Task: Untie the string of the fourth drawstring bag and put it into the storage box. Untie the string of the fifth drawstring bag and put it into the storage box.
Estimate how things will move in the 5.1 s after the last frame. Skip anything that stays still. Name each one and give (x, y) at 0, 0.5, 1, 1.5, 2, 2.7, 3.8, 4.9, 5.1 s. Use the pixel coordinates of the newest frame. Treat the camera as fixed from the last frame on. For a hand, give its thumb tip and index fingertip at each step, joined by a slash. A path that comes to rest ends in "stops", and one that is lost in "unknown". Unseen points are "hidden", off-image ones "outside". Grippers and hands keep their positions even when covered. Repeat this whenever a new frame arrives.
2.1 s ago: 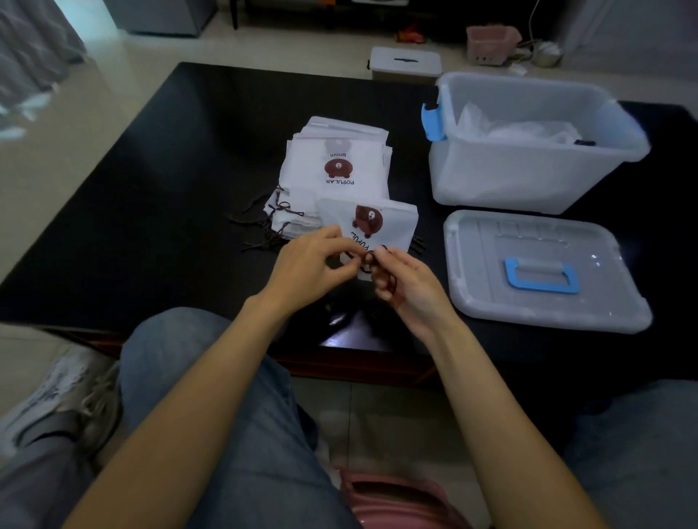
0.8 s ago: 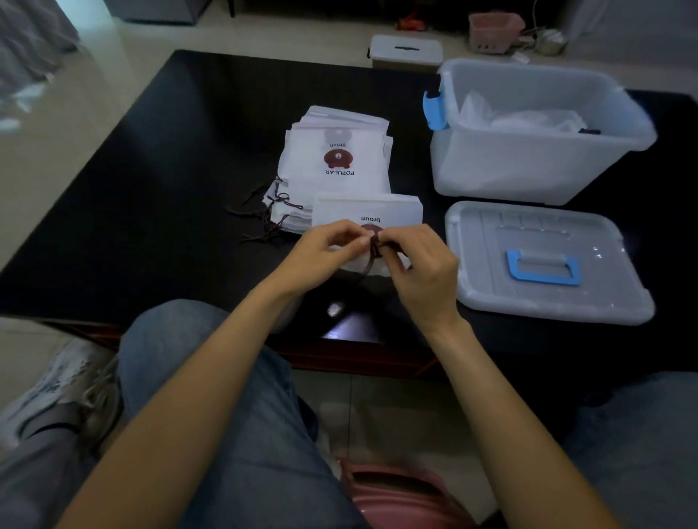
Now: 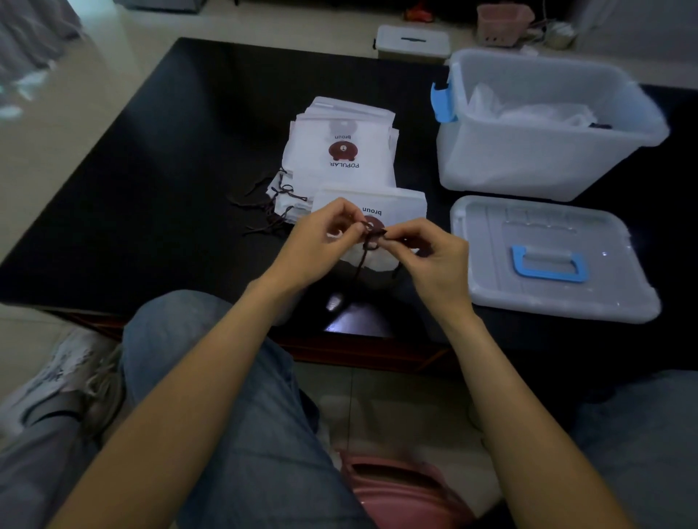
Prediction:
white drawstring bag with bear print: (372, 220) (377, 222) (388, 225) (404, 222) (404, 223) (565, 47) (517, 115) stops
left hand: (359, 226)/(362, 224) (348, 224)/(353, 227) (340, 241)/(341, 243) (377, 197)/(376, 181) (375, 192)/(369, 176) (505, 62)/(509, 20) (391, 130)/(399, 120) (265, 133)/(281, 142) (252, 132)/(265, 130)
right hand: (383, 240)/(384, 230) (422, 244)/(427, 250) (437, 265)/(448, 270) (480, 241)/(487, 222) (445, 250)/(455, 242) (650, 36)/(665, 13) (456, 109)/(447, 119) (391, 175)/(395, 190) (413, 175)/(415, 191)

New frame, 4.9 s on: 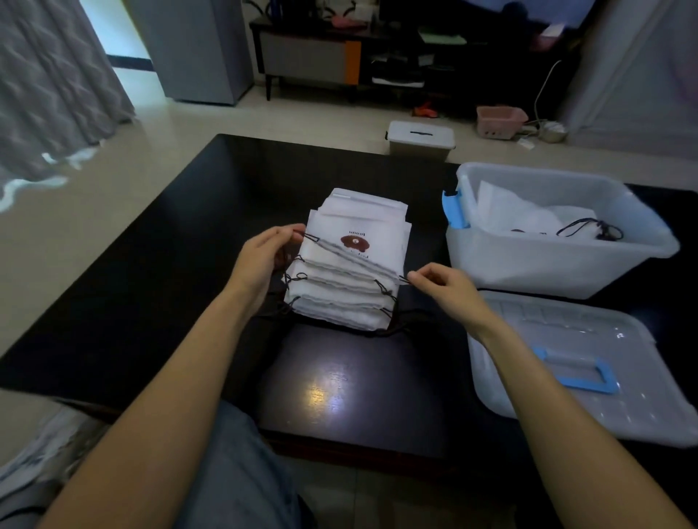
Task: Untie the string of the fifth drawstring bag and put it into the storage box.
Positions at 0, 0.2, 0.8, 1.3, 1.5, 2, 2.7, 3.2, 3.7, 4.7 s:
white drawstring bag with bear print: (354, 247) (355, 253) (363, 268) (362, 280) (368, 284) (372, 285) (380, 287) (383, 292) (387, 294) (375, 304)
left hand: (288, 232)/(302, 241) (276, 230)/(288, 230) (302, 236)/(307, 242) (305, 252)/(305, 260) (335, 270)/(338, 285) (390, 227)/(389, 232) (388, 265)/(402, 250) (373, 270)/(377, 279) (378, 261)/(391, 260) (327, 242)/(328, 266)
right hand: (406, 273)/(410, 287) (427, 272)/(429, 287) (433, 230)/(429, 252) (438, 263)/(450, 288) (436, 246)/(418, 270) (367, 273)/(364, 262) (397, 255)/(400, 249) (400, 258)/(400, 242) (399, 260)/(401, 239) (436, 287)/(433, 275)

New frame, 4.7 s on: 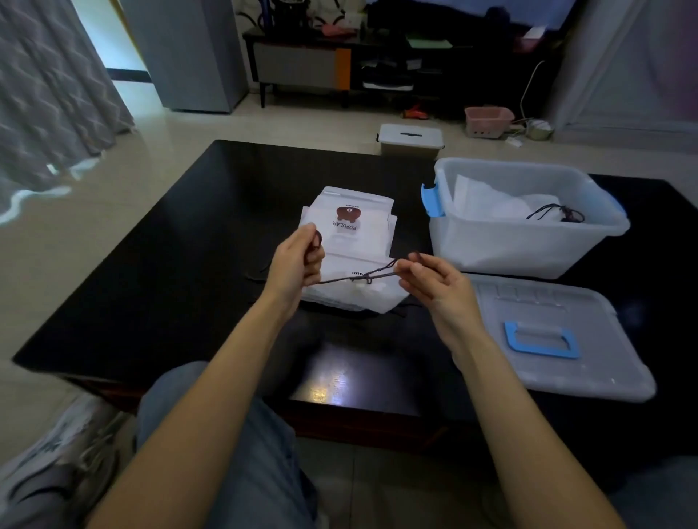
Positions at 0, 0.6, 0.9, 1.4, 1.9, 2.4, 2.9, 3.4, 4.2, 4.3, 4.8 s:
white drawstring bag with bear print: (360, 284) (363, 286) (361, 286) (367, 287) (352, 290) (356, 295) (368, 303) stops
left hand: (314, 227)/(316, 247) (343, 307)/(353, 293) (338, 300)/(338, 294) (355, 305)/(344, 304) (344, 304)/(333, 303) (327, 312)/(329, 322) (369, 310)/(375, 298) (368, 311)/(385, 287) (369, 304)/(366, 297) (367, 301)/(365, 294) (365, 303)/(372, 292)
right hand: (412, 264)/(409, 254) (414, 294)/(406, 295) (401, 310)/(406, 307) (378, 286)/(372, 292) (373, 291)/(366, 289) (387, 284)/(382, 274) (379, 296)/(387, 284) (374, 301)/(366, 301) (374, 290)/(368, 303) (376, 289)/(368, 300) (372, 293)/(364, 296)

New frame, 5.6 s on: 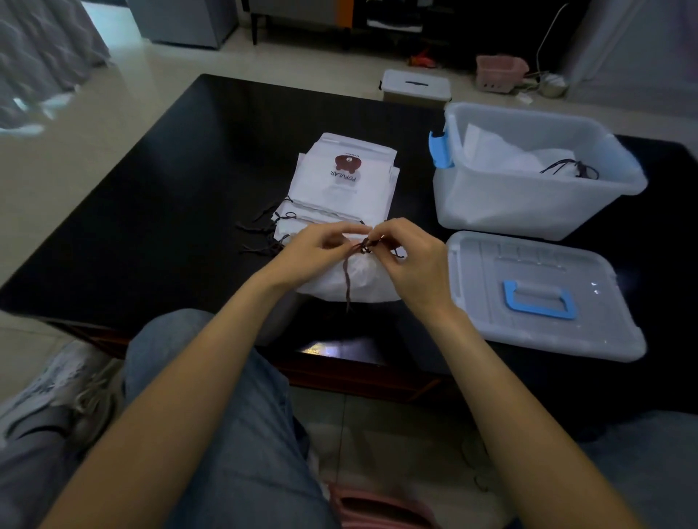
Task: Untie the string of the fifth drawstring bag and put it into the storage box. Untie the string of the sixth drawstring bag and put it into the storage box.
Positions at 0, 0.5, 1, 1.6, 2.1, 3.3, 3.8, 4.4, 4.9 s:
white drawstring bag with bear print: (354, 270) (357, 266) (357, 257) (369, 259) (379, 260) (551, 104) (523, 160) (512, 158) (512, 158)
left hand: (355, 243)/(371, 231) (353, 244)/(353, 243) (340, 246)/(342, 252) (343, 270)/(343, 277) (361, 221)/(366, 210) (493, 103)/(493, 72) (493, 145)/(492, 131) (407, 145)/(415, 133) (283, 203)/(281, 184)
right hand: (380, 240)/(375, 238) (377, 248)/(381, 246) (400, 255)/(402, 254) (415, 275)/(416, 273) (453, 267)/(445, 270) (644, 93)/(650, 63) (553, 150)/(552, 127) (464, 151)/(455, 147) (353, 220)/(366, 217)

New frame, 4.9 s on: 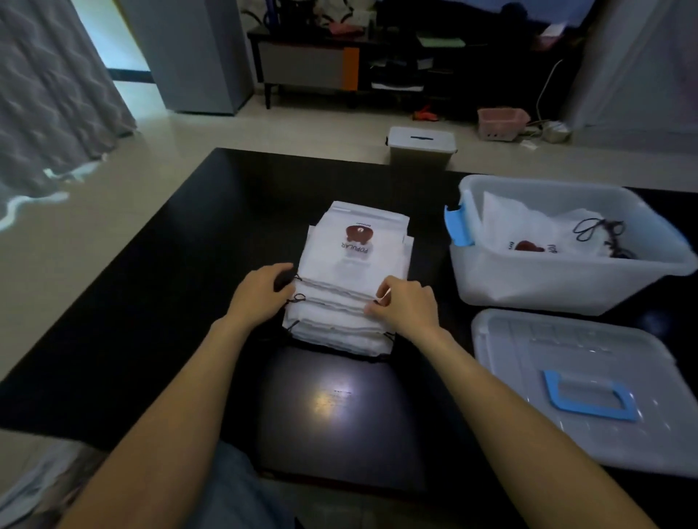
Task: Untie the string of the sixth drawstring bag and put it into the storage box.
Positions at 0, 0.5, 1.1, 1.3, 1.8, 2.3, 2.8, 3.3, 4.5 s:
white drawstring bag with bear print: (354, 252) (362, 245) (375, 261) (378, 261) (384, 290) (382, 307) (386, 312) (379, 314) (400, 319)
left hand: (292, 284)/(291, 262) (293, 279)/(299, 278) (312, 274)/(316, 289) (310, 263)/(320, 273) (333, 264)/(349, 287) (313, 279)/(316, 304) (333, 295)/(337, 318) (367, 281)/(361, 282) (396, 307)/(402, 299)
right hand: (367, 301)/(382, 297) (411, 273)/(409, 270) (444, 305)/(444, 312) (461, 310)/(460, 321) (460, 280)/(453, 297) (467, 314)/(472, 335) (455, 310)/(433, 324) (381, 315)/(378, 294) (419, 293)/(413, 283)

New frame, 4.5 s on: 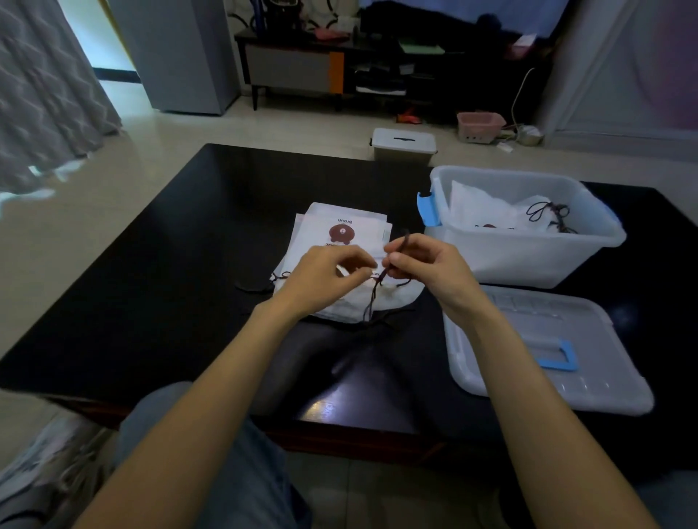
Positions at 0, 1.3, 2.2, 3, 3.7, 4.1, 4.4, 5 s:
white drawstring bag with bear print: (376, 286) (388, 305) (388, 312) stops
left hand: (371, 271)/(376, 265) (348, 276)/(354, 289) (397, 362)/(398, 329) (391, 370)/(387, 362) (392, 360)/(379, 355) (380, 378)/(374, 367) (388, 362)/(370, 359) (383, 340)/(392, 339)
right hand: (390, 257)/(385, 249) (446, 296)/(450, 301) (429, 344)/(422, 341) (415, 336)/(410, 352) (403, 346)/(399, 355) (403, 348)/(397, 352) (402, 354)/(398, 355) (422, 333)/(406, 329)

